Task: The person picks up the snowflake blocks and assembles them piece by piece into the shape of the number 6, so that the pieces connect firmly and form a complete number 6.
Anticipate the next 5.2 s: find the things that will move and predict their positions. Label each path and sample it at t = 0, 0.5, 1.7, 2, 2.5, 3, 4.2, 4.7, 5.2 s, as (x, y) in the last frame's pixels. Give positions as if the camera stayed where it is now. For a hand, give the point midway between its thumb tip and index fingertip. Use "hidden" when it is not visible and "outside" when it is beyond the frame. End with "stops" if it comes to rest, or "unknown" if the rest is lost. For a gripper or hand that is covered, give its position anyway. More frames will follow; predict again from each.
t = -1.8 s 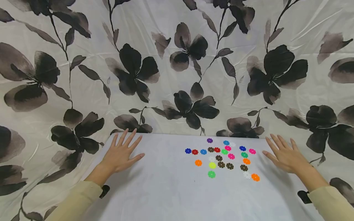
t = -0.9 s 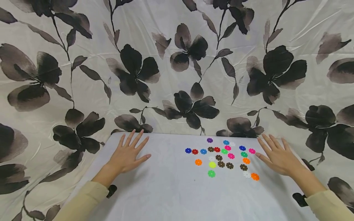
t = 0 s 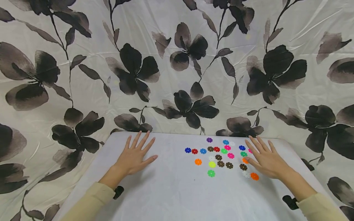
dark blue snowflake block: (188, 150) (188, 150) (188, 150) (188, 150) (188, 150) (188, 150) (186, 151) (184, 153) (182, 156)
left hand: (151, 147) (158, 150) unknown
right hand: (239, 149) (225, 154) (207, 160) (204, 160) (200, 156) (195, 158) (193, 160) (193, 157) (195, 158)

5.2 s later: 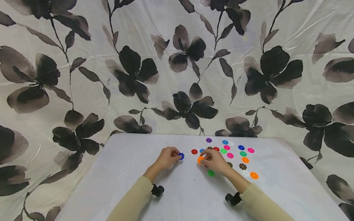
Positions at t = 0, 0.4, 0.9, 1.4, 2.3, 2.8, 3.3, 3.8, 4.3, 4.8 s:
dark blue snowflake block: (181, 157) (181, 158) (182, 163) (185, 166) (185, 166) (185, 164) (185, 164) (185, 167) (183, 170) (180, 170)
orange snowflake block: (200, 160) (200, 160) (197, 162) (193, 164) (192, 164) (190, 163) (190, 163) (189, 164) (187, 166) (184, 166)
left hand: (176, 155) (176, 158) (177, 163) (180, 166) (181, 166) (181, 165) (181, 165) (182, 164) (181, 166) (178, 166)
right hand: (195, 158) (194, 158) (191, 159) (189, 162) (187, 162) (185, 161) (185, 161) (185, 162) (189, 161) (206, 165)

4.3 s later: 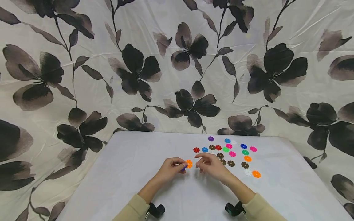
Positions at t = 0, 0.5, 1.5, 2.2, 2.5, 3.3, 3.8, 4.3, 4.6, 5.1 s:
dark blue snowflake block: (185, 168) (182, 168) (182, 171) (181, 171) (182, 170) (184, 170) (184, 171) (184, 171) (183, 172) (183, 175)
orange snowflake block: (189, 164) (186, 164) (186, 168) (186, 168) (187, 167) (189, 167) (190, 168) (189, 169) (189, 170) (189, 173)
brown snowflake block: (223, 162) (223, 162) (223, 162) (222, 162) (221, 162) (201, 164) (196, 164) (195, 166) (195, 166) (194, 171)
left hand: (182, 164) (180, 164) (179, 167) (179, 167) (180, 167) (182, 167) (182, 167) (182, 167) (182, 168) (183, 171)
right hand: (191, 160) (208, 163) (213, 163) (217, 162) (216, 162) (197, 165) (193, 165) (192, 166) (192, 167) (190, 172)

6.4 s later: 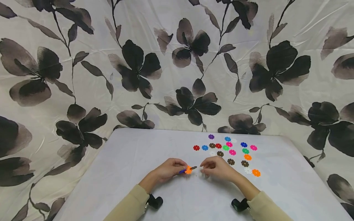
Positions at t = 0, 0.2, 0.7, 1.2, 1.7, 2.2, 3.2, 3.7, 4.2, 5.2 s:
brown snowflake block: (231, 161) (231, 161) (231, 161) (231, 161) (231, 161) (227, 162) (210, 162) (201, 162) (198, 162) (196, 162)
right hand: (195, 168) (202, 165) (220, 161) (225, 161) (224, 162) (221, 161) (205, 162) (197, 163) (193, 164) (190, 162)

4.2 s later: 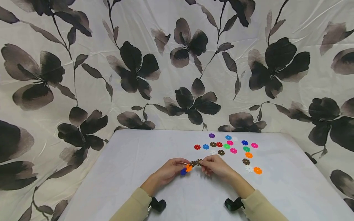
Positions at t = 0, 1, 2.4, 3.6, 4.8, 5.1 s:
dark blue snowflake block: (184, 172) (185, 174) (184, 176) (189, 183) stops
orange snowflake block: (189, 168) (189, 169) (188, 170) (190, 176) stops
brown snowflake block: (199, 162) (197, 161) (196, 166) stops
right hand: (194, 164) (191, 162) (191, 165) (190, 166) (209, 160) (223, 153)

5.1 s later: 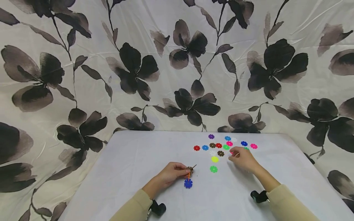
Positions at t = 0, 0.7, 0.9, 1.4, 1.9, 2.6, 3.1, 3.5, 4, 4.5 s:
pink snowflake block: (233, 151) (233, 151) (233, 151) (232, 152) (230, 153) (212, 161) (204, 163) (201, 162) (200, 164) (199, 167)
right hand: (223, 154) (227, 151) (228, 151) (228, 151) (225, 152) (208, 159) (199, 161) (197, 160) (196, 164) (196, 168)

